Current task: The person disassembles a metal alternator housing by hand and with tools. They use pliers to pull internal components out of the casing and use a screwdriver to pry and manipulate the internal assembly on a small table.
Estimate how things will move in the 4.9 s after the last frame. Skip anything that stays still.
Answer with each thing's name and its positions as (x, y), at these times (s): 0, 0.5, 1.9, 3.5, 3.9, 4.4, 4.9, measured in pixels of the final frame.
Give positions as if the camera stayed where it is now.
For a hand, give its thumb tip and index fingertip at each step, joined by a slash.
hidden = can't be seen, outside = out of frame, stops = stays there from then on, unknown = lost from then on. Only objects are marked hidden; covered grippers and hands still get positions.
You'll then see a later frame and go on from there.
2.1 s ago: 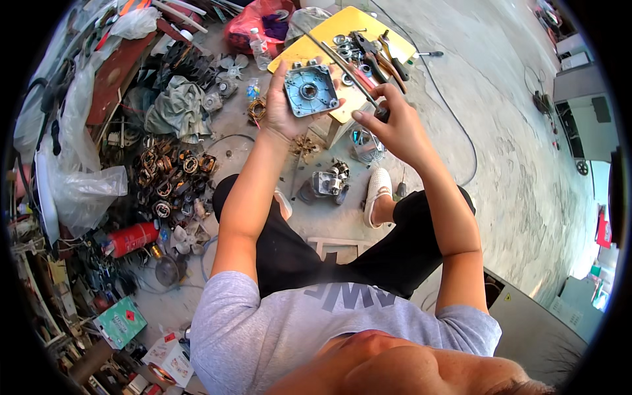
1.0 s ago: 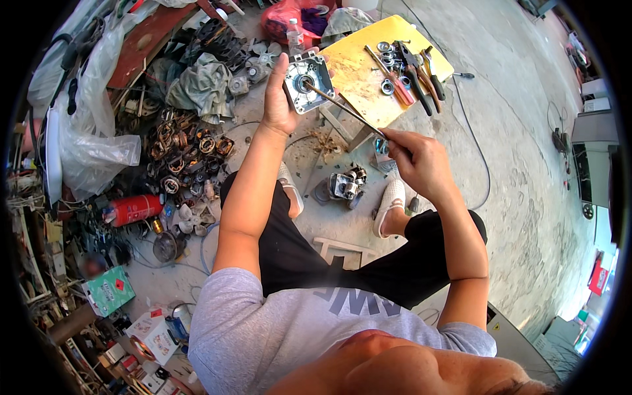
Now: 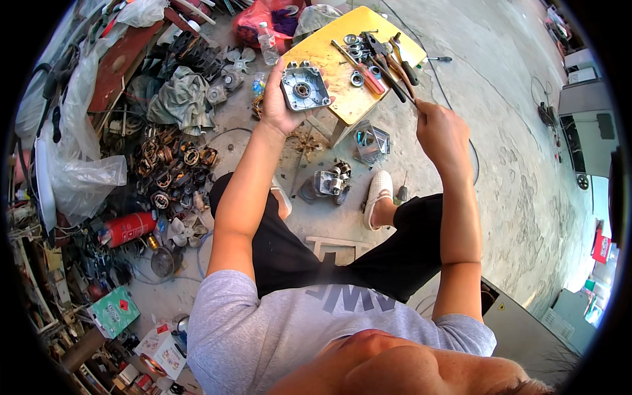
square metal motor end cover: (304, 88) (281, 84) (277, 118) (317, 215) stops
long black-handled screwdriver: (403, 89) (351, 105) hidden (364, 48) (403, 33) (478, 90) (479, 98)
left hand: (278, 59)/(313, 62) (244, 58)/(293, 53) (263, 105)/(268, 109) (229, 131)/(221, 130) (198, 136)/(192, 133) (213, 144)/(211, 137) (240, 101)/(230, 87)
right hand: (423, 113)/(420, 108) (396, 132)/(375, 114) (385, 98)/(376, 82) (372, 63)/(364, 56) (408, 58)/(397, 46) (477, 98)/(470, 87) (474, 102)/(473, 97)

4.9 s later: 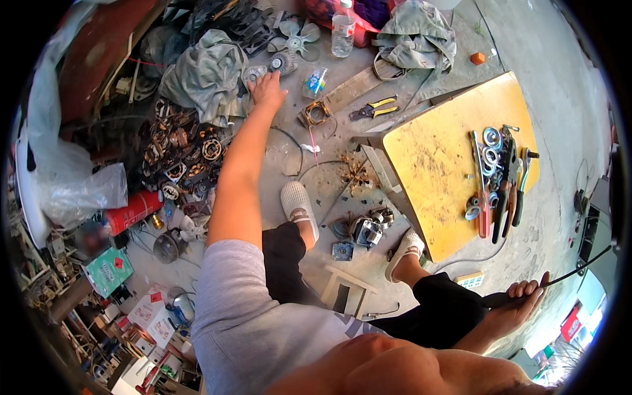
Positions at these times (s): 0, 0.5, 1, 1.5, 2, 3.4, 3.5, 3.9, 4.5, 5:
long black-handled screwdriver: (548, 283) (546, 259) (545, 267) (513, 264) (479, 214) (445, 248) (446, 248) (446, 252) (448, 259) (448, 266)
ribbed grey metal motor with cable: (281, 63) (280, 62) (269, 85) (238, 178) (261, 226) (360, 250) (361, 255) (366, 283) (374, 303) (375, 325)
left hand: (285, 93)/(275, 71) (291, 74)/(278, 53) (276, 102)/(262, 72) (240, 189)/(227, 114) (188, 207)/(289, 135) (319, 221)/(384, 182) (323, 223)/(381, 186) (322, 246)/(389, 193) (337, 272)/(399, 215) (369, 299)/(383, 220)
right hand: (542, 290)/(545, 271) (542, 266)/(543, 251) (539, 274)/(542, 254) (518, 269)/(516, 253) (470, 250)/(491, 222) (381, 263)/(405, 220) (384, 264)/(405, 223) (383, 265)/(407, 228) (382, 272)/(411, 232) (408, 276)/(429, 233)

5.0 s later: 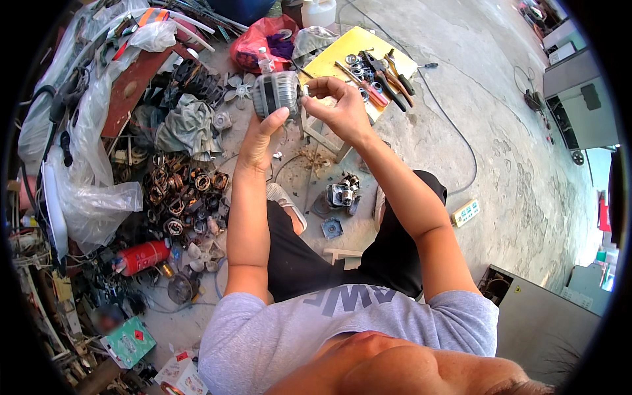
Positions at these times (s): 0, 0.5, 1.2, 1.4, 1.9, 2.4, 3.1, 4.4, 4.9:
long black-handled screwdriver: (331, 96) (325, 87) (313, 120) (314, 118) (314, 121) (308, 121) (335, 91) (346, 91) (346, 91)
ribbed grey metal motor with cable: (278, 96) (254, 110) (240, 107) (244, 106) (248, 105) (250, 106) (260, 102) (306, 81) (310, 86)
left hand: (282, 107)/(281, 89) (236, 107)/(260, 98) (216, 101)/(240, 92) (222, 97)/(242, 92) (229, 93)/(243, 90) (231, 93)/(243, 89) (237, 92)/(261, 86) (266, 106)/(273, 80) (278, 92)/(305, 81)
right hand: (303, 101)/(308, 88) (346, 109)/(355, 101) (356, 145)/(338, 126) (358, 142)/(338, 124) (350, 147)/(332, 126) (337, 148)/(323, 128) (336, 114)/(336, 94) (313, 97)/(321, 80) (334, 90)/(311, 94)

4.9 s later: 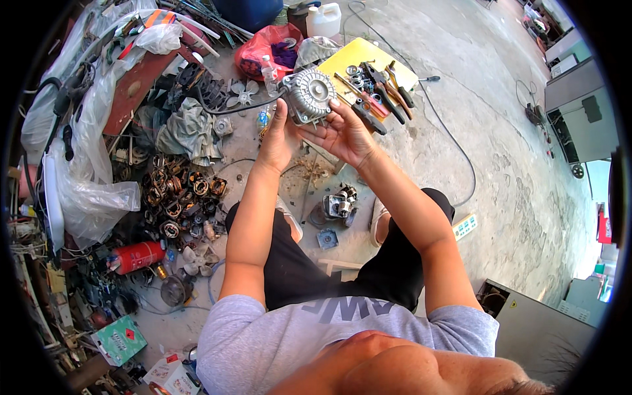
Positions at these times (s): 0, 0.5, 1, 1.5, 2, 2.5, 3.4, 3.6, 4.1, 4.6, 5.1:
ribbed grey metal motor with cable: (309, 96) (281, 102) (306, 120) (320, 116) (324, 114) (328, 117) (330, 113) (329, 113) (331, 111) stops
ratchet wrench with dark grip: (399, 85) (399, 85) (397, 86) (412, 54) (371, 101) (362, 106) (364, 80) (366, 77) (371, 78) (369, 76) (363, 70)
left hand: (277, 100)/(305, 91) (255, 99)/(279, 97) (296, 111)/(300, 106) (316, 106)/(317, 110) (324, 106)/(317, 106) (327, 106)/(320, 111) (330, 105)/(319, 100) (328, 104)/(315, 98) (340, 119)/(316, 90) (350, 132)/(330, 87) (351, 130)/(332, 88)
right hand: (333, 100)/(311, 104) (366, 88)/(364, 92) (404, 93)/(412, 98) (411, 71)/(411, 71) (374, 108)/(373, 99) (365, 110)/(365, 98) (360, 72)/(371, 80) (361, 67)/(376, 78) (372, 58)/(377, 73) (369, 48)/(373, 70) (358, 46)/(370, 61)

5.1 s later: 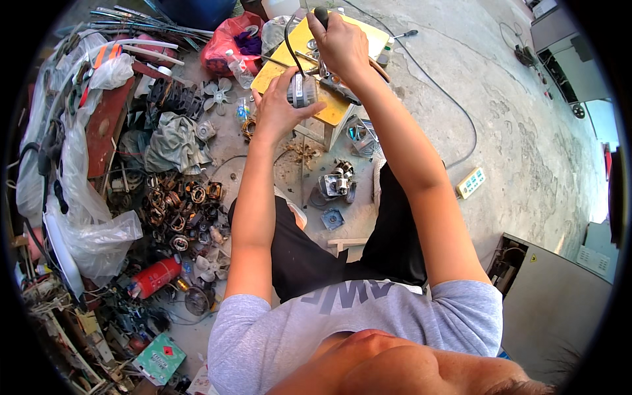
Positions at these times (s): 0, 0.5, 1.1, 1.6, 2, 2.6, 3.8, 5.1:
ratchet wrench with dark grip: (322, 41) (322, 43) (302, 65) (326, 45) (326, 40) (311, 42) (326, 88) (314, 37)
left hand: (324, 108)/(294, 69) (323, 105)/(292, 70) (317, 94)/(287, 66) (324, 100)/(294, 66) (324, 103)/(291, 69) (325, 102)/(292, 68) (322, 95)/(296, 62) (323, 100)/(289, 69)
right hand: (307, 18)/(327, 30) (307, 25)/(328, 32) (290, 60)/(305, 56) (318, 43)/(335, 45) (317, 31)/(327, 34) (294, 28)/(309, 48) (325, 101)/(321, 84) (302, 25)/(308, 28)

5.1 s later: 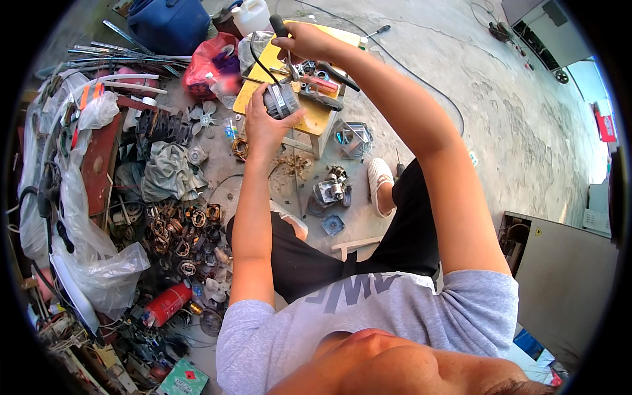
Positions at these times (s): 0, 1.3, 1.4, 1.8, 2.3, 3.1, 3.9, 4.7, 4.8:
ratchet wrench with dark grip: (286, 51) (308, 67) (301, 65) (309, 72) (312, 73) (327, 80) (318, 88) (316, 95) (324, 97)
left hand: (303, 112)/(267, 86) (307, 111)/(270, 78) (307, 110)/(270, 79) (306, 106)/(267, 80) (306, 102)/(273, 79) (303, 97)/(278, 77) (288, 98)/(269, 83) (273, 68)/(282, 82) (277, 65)/(286, 78)
right hand: (272, 42)/(279, 43) (295, 61)/(303, 63) (291, 67)/(301, 63) (299, 75)/(311, 69) (285, 51)/(308, 78) (321, 93)/(323, 94) (309, 94)/(310, 98) (310, 104)/(310, 104) (346, 101)/(338, 99)

